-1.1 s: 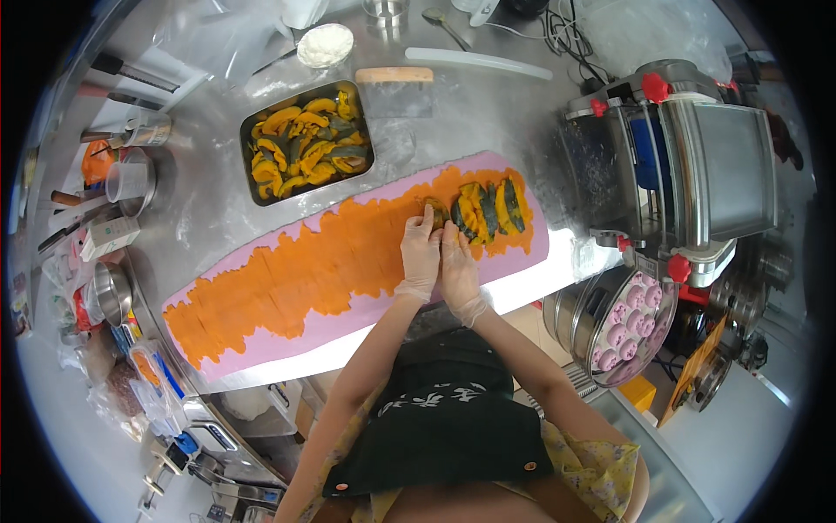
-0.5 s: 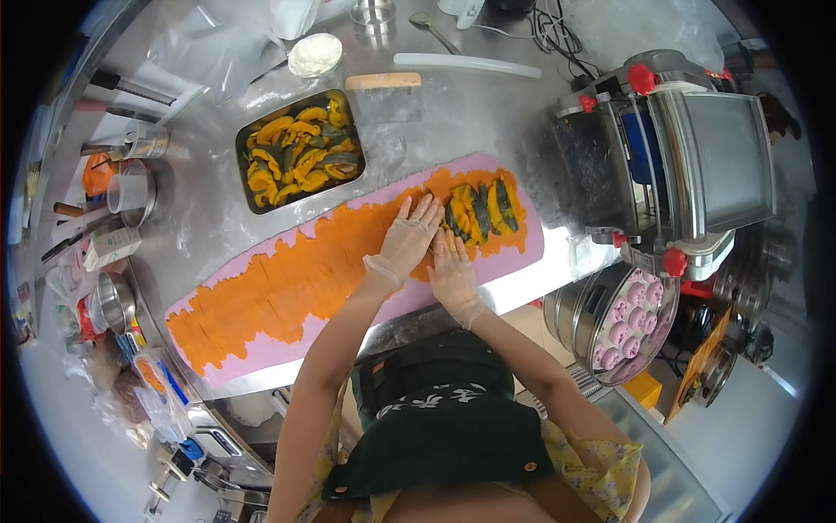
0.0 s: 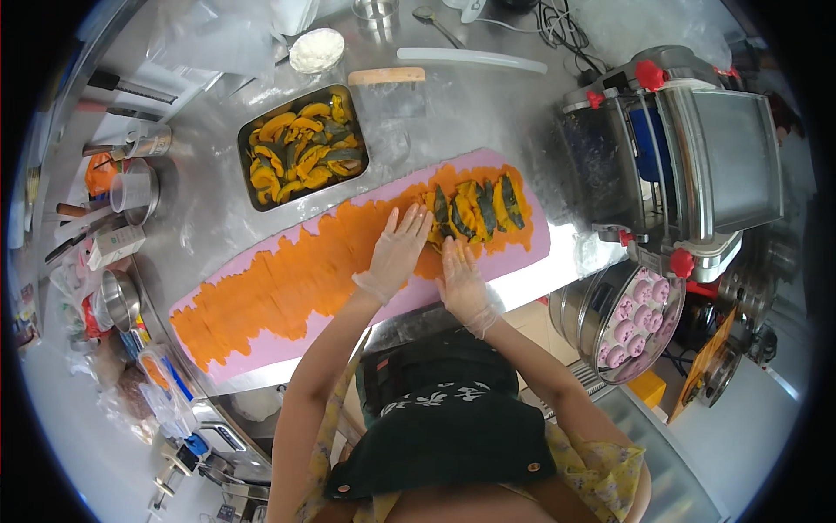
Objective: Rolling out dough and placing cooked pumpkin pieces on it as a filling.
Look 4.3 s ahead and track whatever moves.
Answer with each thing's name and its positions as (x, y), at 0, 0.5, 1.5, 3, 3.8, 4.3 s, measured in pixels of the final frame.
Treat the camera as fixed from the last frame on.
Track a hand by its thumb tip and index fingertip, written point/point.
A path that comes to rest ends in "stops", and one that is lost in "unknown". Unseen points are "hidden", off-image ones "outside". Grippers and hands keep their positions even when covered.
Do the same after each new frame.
curved yellow pumpkin slice: hidden hidden (387, 172) (407, 236) (407, 238) hidden
cooked pumpkin wedge: hidden hidden hidden hidden (269, 155) (373, 234)
orange pumpkin slice: hidden hidden hidden hidden (308, 126) (392, 214)
left hand: (414, 244)/(426, 214) (416, 255)/(430, 224) (345, 157)/(333, 149) (387, 250)/(387, 220) (267, 178)/(272, 156) (382, 246)/(365, 226)
right hand: (437, 278)/(450, 242) (428, 280)/(437, 243) (400, 177)/(400, 171) (419, 260)/(411, 234) (317, 127)/(321, 120) (396, 228)/(401, 209)

